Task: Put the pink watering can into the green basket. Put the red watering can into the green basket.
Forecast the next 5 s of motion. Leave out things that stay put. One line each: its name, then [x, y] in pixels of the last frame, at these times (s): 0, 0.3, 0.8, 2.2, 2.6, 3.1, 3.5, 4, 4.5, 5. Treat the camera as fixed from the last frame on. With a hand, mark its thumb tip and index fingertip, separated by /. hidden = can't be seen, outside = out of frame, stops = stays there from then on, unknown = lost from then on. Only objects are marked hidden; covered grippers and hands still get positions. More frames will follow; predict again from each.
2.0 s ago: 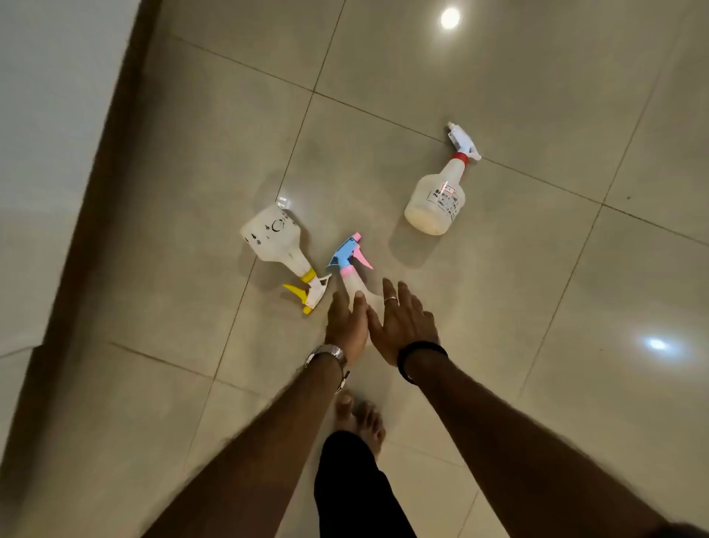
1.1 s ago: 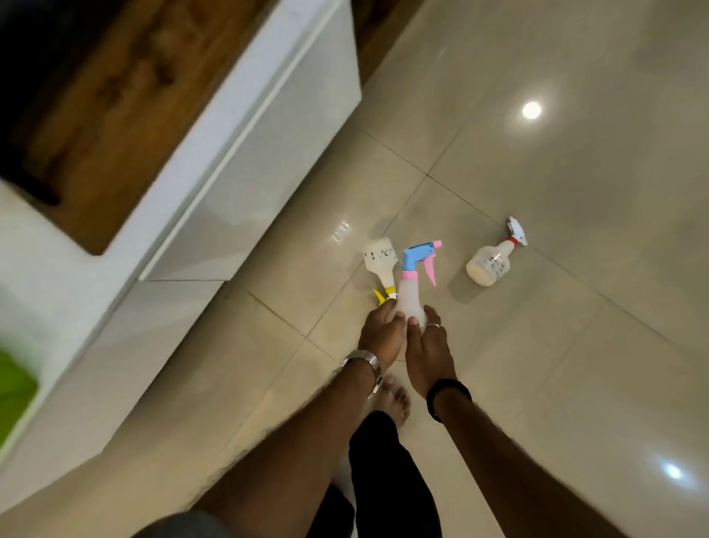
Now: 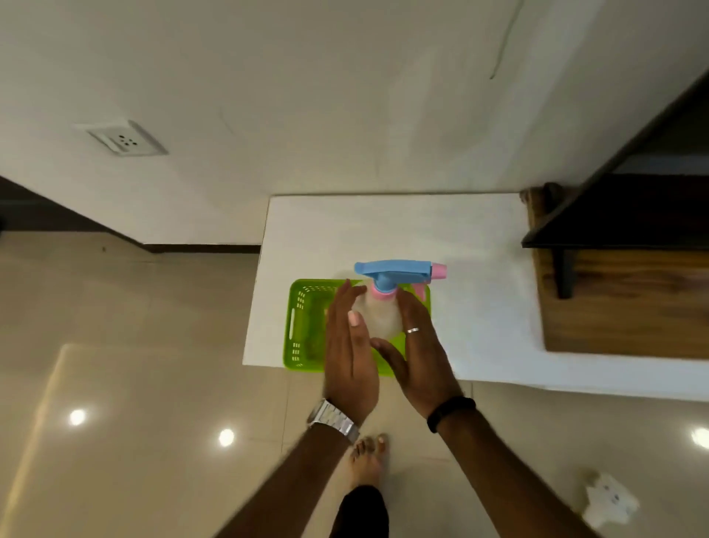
spray bottle with blue and pink head: [381, 311] [331, 315] [319, 309] hidden hidden hidden hidden hidden hidden [318, 308]
left hand: [348, 311]/[359, 282] [309, 321]/[312, 296] [306, 324]/[298, 300] outside outside outside outside outside outside outside
right hand: [373, 333]/[395, 288] [325, 330]/[344, 294] [314, 326]/[332, 291] outside outside outside outside outside outside outside

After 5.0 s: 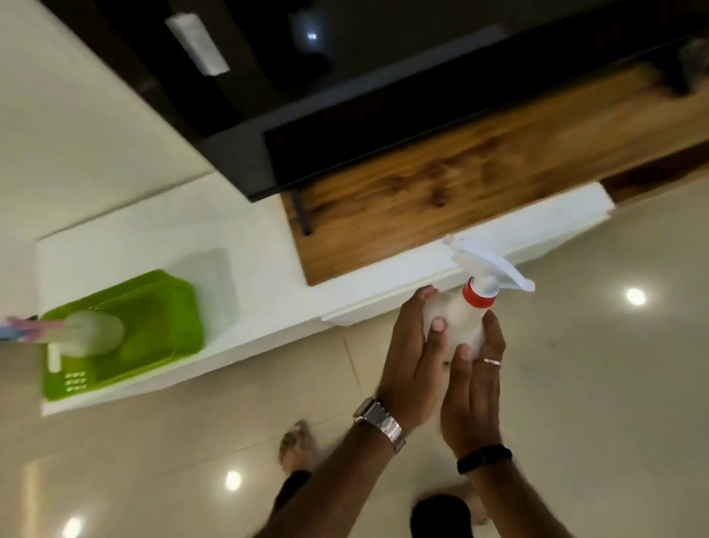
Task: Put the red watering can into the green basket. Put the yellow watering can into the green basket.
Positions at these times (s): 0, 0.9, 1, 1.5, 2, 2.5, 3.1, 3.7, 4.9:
spray bottle with white head and red collar: [460, 317] [121, 317] [126, 316] stops
spray bottle with white and yellow head: [494, 405] [494, 405] [494, 405] [494, 405] [494, 405] [494, 405] [476, 388] [500, 389] [112, 334]
left hand: [435, 318]/[434, 290] [90, 379]/[84, 357] [104, 383]/[97, 359] [116, 385]/[112, 359] [295, 446]/[301, 417] [463, 404]/[455, 387] [483, 376]/[467, 371] [475, 357]/[497, 393] [88, 358]/[86, 333]
right hand: [466, 346]/[482, 307] [97, 344]/[130, 304] [102, 341]/[137, 304] [98, 339]/[128, 293] [363, 444]/[375, 409] [495, 425]/[507, 410] [490, 395]/[490, 378] [496, 406]/[502, 364] [91, 348]/[126, 309]

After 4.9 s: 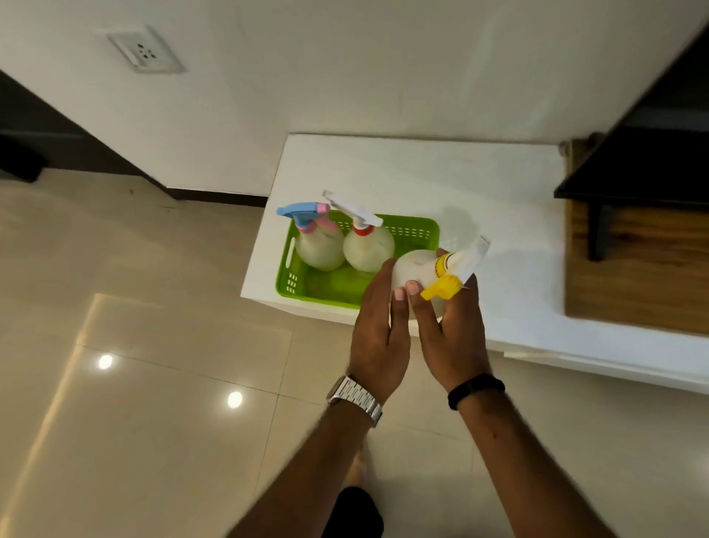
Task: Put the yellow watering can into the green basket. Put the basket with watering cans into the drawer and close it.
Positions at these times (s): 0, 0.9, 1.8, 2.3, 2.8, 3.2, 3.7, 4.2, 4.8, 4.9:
spray bottle with blue and pink head: [318, 242] [318, 242] [318, 242] [318, 242] [318, 242] [318, 242] [318, 242] [318, 242] [291, 293] [283, 321]
spray bottle with white head and red collar: [368, 244] [368, 244] [368, 244] [368, 244] [368, 244] [368, 244] [368, 244] [368, 244] [352, 298] [345, 326]
spray bottle with white and yellow head: [424, 275] [399, 286] [399, 286] [399, 286] [399, 286] [399, 286] [399, 286] [399, 286] [380, 350] [374, 379]
green plastic basket: [354, 273] [354, 273] [354, 273] [354, 273] [354, 273] [354, 273] [354, 273] [354, 273] [342, 326] [336, 353]
white drawer: [360, 321] [360, 321] [382, 331] [383, 343] [379, 375] [373, 408] [361, 425] [333, 428] stops
left hand: [396, 288]/[391, 259] [311, 313]/[288, 276] [270, 324]/[256, 307] [351, 385]/[349, 336] [336, 469]/[337, 403] [318, 534]/[325, 463] outside/[310, 481] [268, 251]/[273, 262] [260, 314]/[272, 307] [254, 334]/[264, 323]
right hand: [411, 282]/[434, 255] [381, 304]/[433, 271] [403, 371]/[419, 344] [381, 382]/[407, 341] [366, 459]/[394, 409] [357, 533]/[388, 475] [352, 536]/[382, 497] [449, 280]/[446, 283] [419, 348]/[407, 336] [414, 371]/[403, 352]

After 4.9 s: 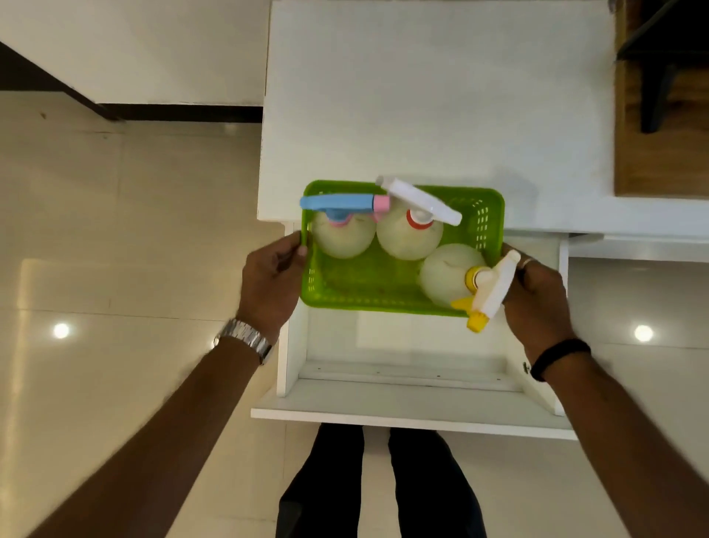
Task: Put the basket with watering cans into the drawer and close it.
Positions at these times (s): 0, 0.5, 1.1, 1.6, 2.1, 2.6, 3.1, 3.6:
spray bottle with blue and pink head: [342, 228] [346, 316] [342, 327] [327, 326] [327, 326] [327, 326] [329, 270] hidden
spray bottle with white head and red collar: [411, 227] [388, 316] [381, 327] [365, 326] [365, 326] [365, 326] [366, 271] hidden
spray bottle with white and yellow head: [456, 276] [418, 350] [406, 356] [391, 356] [391, 356] [391, 356] [393, 299] [396, 238]
green plastic basket: [398, 260] [381, 337] [374, 347] [358, 346] [358, 346] [358, 346] [360, 290] [361, 239]
white drawer: [421, 346] [421, 346] [421, 346] [421, 346] [421, 346] [430, 327] [430, 287] [431, 242]
left hand: [305, 251]/[318, 235] [313, 316]/[335, 322] [313, 321]/[332, 328] [299, 348]/[320, 348] [314, 430]/[339, 438] [298, 380]/[327, 382] [297, 309]/[331, 308] [300, 231]/[339, 247]
right hand: [495, 263]/[482, 245] [442, 343]/[440, 331] [429, 349]/[428, 340] [430, 329]/[411, 339] [469, 414]/[448, 444] [526, 406]/[491, 412] [527, 330]/[491, 334] [534, 252]/[494, 254]

